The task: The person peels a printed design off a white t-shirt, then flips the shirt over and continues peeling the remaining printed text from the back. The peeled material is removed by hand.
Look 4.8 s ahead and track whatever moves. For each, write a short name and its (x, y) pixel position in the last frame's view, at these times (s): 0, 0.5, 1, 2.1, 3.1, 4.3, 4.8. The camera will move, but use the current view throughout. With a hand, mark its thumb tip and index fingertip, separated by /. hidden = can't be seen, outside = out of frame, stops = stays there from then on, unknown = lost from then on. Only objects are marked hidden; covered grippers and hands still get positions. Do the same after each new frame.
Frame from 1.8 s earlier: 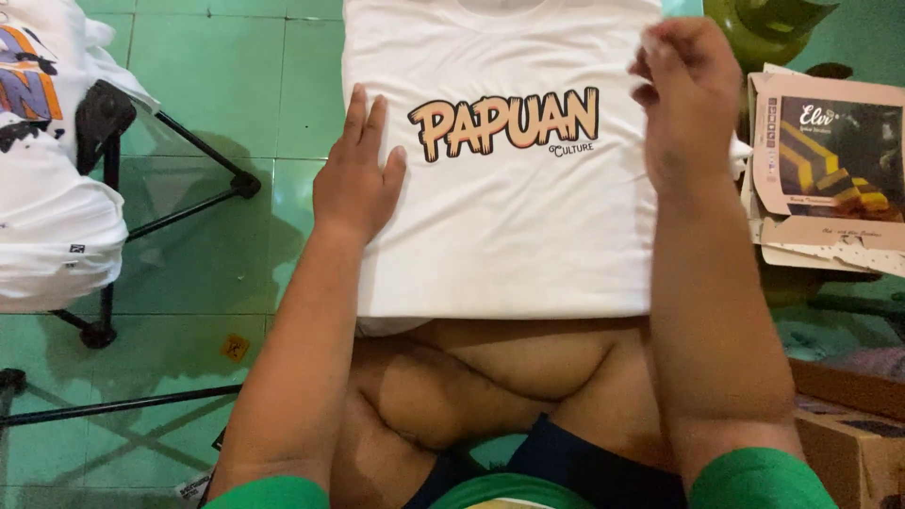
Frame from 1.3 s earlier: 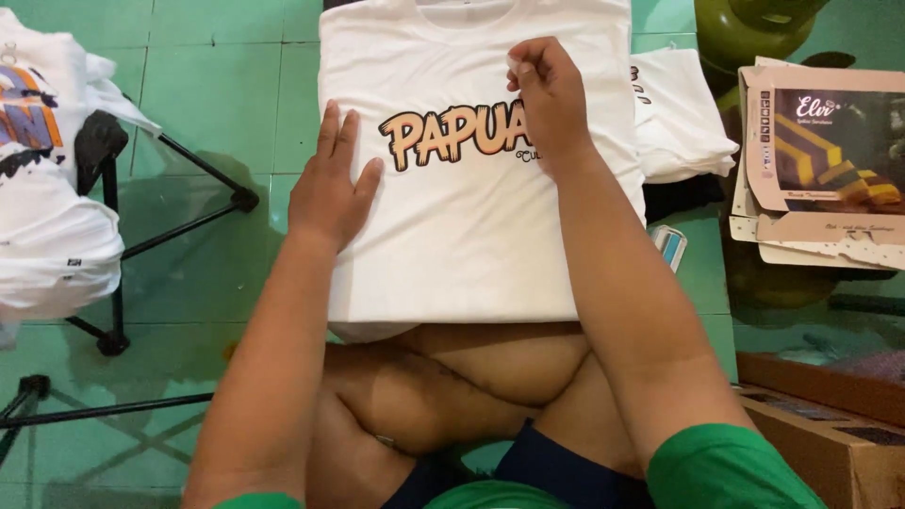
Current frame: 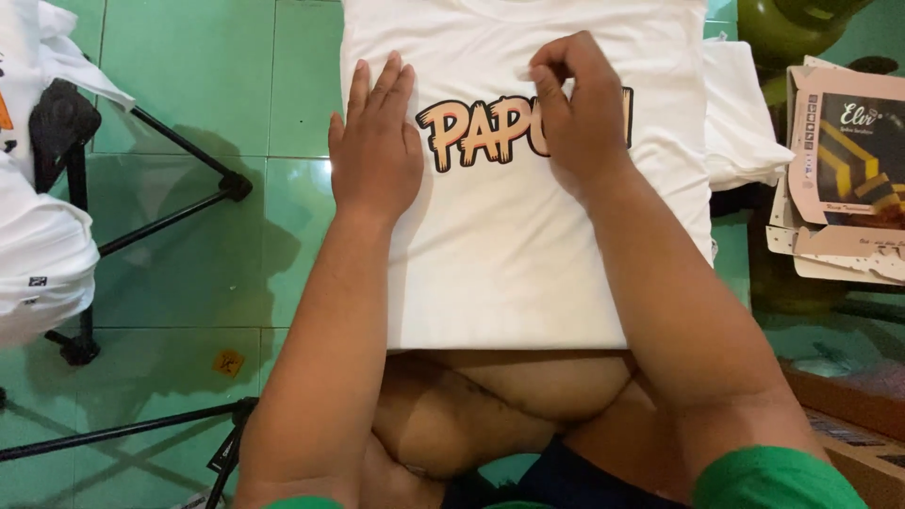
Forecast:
small wad of translucent white tape: (533, 68) (471, 147) (536, 96) (503, 109) hidden outside (636, 33)
left hand: (397, 124)/(409, 69) (422, 117)/(408, 68) (416, 117)/(408, 67) (416, 117)/(407, 67) (414, 106)/(400, 51) outside (462, 28)/outside
right hand: (542, 72)/(536, 74) (484, 136)/(482, 144) (528, 104)/(523, 107) (511, 110)/(525, 108) (705, 56)/(700, 79) outside (650, 4)/(653, 16)

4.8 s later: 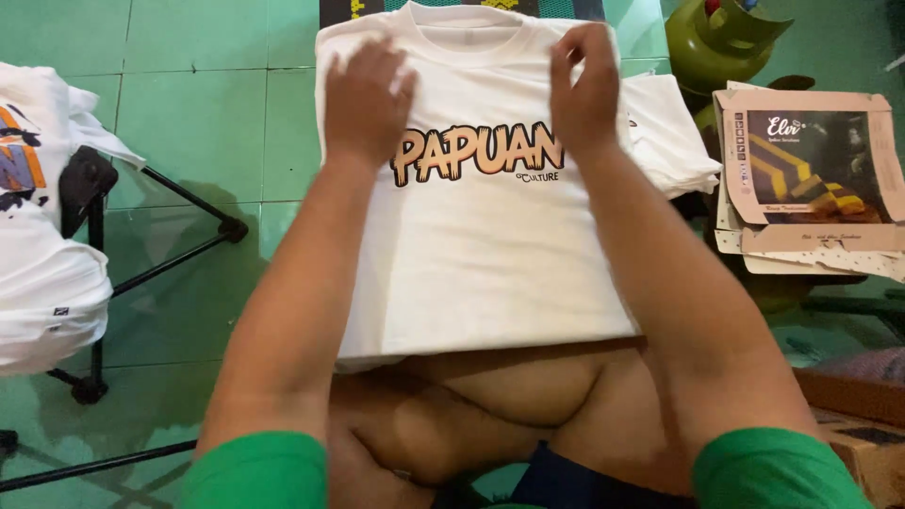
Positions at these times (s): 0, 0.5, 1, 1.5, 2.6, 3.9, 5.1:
small wad of translucent white tape: (555, 72) (526, 136) (522, 129) hidden hidden (390, 147) hidden
left hand: (414, 80)/(407, 57) (414, 164)/(377, 110) (396, 159)/(379, 111) (394, 160)/(379, 111) (396, 159)/(379, 111) (372, 163)/(376, 113) (368, 161)/(377, 111)
right hand: (560, 50)/(562, 59) (529, 139)/(530, 149) (526, 137)/(526, 147) (553, 110)/(558, 120) (438, 132)/(436, 143) (409, 136)/(397, 141) (400, 148)/(400, 156)

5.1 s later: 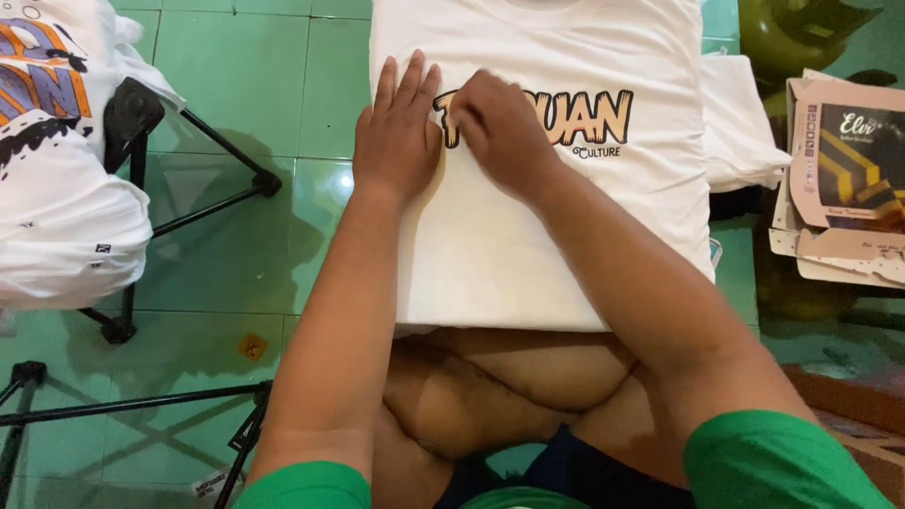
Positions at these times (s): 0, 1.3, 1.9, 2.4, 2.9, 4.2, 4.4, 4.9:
left hand: (421, 123)/(435, 70) (521, 149)/(543, 116) (535, 162)/(544, 127) (534, 165)/(548, 126) (537, 163)/(551, 122) (530, 163)/(539, 128) (527, 161)/(530, 129) (523, 161)/(523, 131)
right hand: (461, 111)/(461, 120) (569, 127)/(560, 114) (615, 140)/(621, 131) outside outside (553, 146)/(556, 128) (555, 150)/(544, 137) (548, 156)/(541, 137)

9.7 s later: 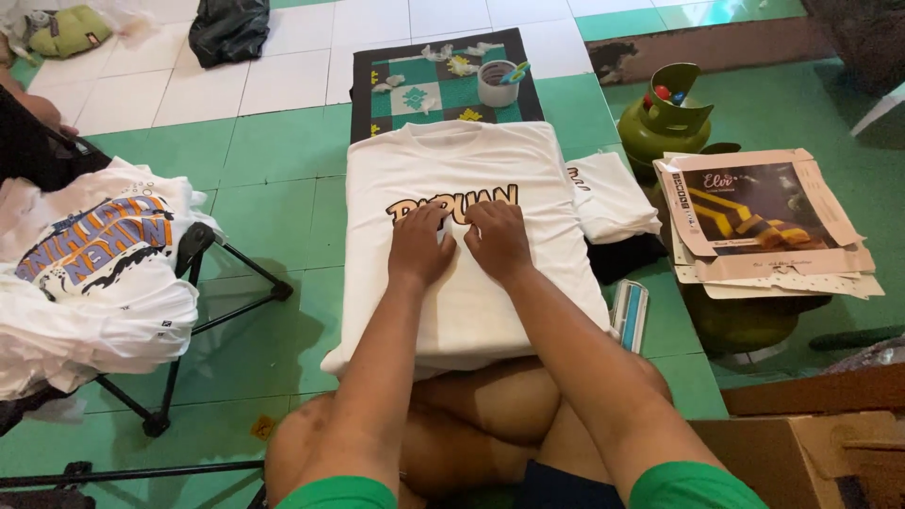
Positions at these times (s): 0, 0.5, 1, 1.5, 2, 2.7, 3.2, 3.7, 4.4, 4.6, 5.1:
small wad of translucent white tape: hidden hidden hidden hidden hidden hidden (493, 164) (400, 174) (400, 149) (390, 168) (400, 196)
left hand: (447, 235)/(446, 217) (447, 235)/(447, 217) (448, 237)/(449, 216) (446, 237)/(444, 208) (445, 238)/(443, 209) (440, 216)/(436, 188) (399, 265)/(390, 242) (383, 240)/(380, 216) (399, 238)/(388, 200) (397, 238)/(386, 199) (405, 229)/(391, 196)
right hand: (475, 224)/(467, 222) (472, 226)/(473, 225) (478, 218)/(482, 226) (486, 217)/(486, 221) (493, 211)/(494, 211) (496, 200)/(496, 201) (498, 167)/(496, 170) (405, 174)/(403, 176) (404, 146)/(401, 148) (390, 163)/(395, 166) (402, 192)/(405, 194)

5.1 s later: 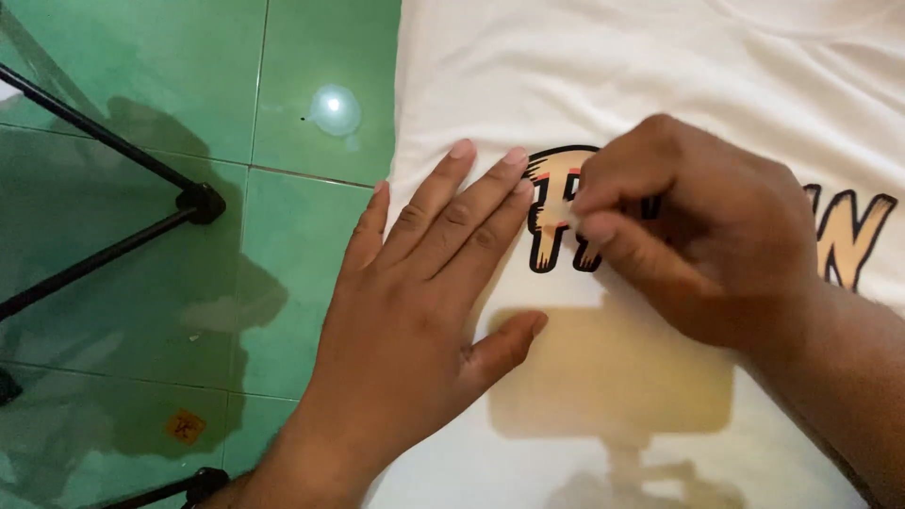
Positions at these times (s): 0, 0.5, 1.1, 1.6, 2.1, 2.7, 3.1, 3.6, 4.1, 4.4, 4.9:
small wad of translucent white tape: (570, 216) (526, 266) (541, 260) (527, 250) (534, 241) (601, 181) (587, 188) (558, 210) (536, 211) (534, 217) (611, 133)
left hand: (541, 311)/(531, 187) (559, 337)/(521, 180) (559, 333)/(525, 179) (555, 339)/(524, 181) (555, 339)/(523, 181) (555, 337)/(525, 181) (531, 290)/(548, 231) (543, 300)/(525, 167) (546, 311)/(526, 165) (546, 311)/(529, 164) (539, 282)/(519, 156)
right hand: (585, 217)/(587, 210) (539, 268)/(550, 282) (561, 261)/(562, 271) (532, 244)/(558, 265) (558, 240)/(555, 249) (622, 174)/(621, 178) (605, 183)/(613, 188) (582, 215)/(580, 223) (558, 221)/(560, 238) (550, 223)/(555, 236) (625, 147)/(668, 114)

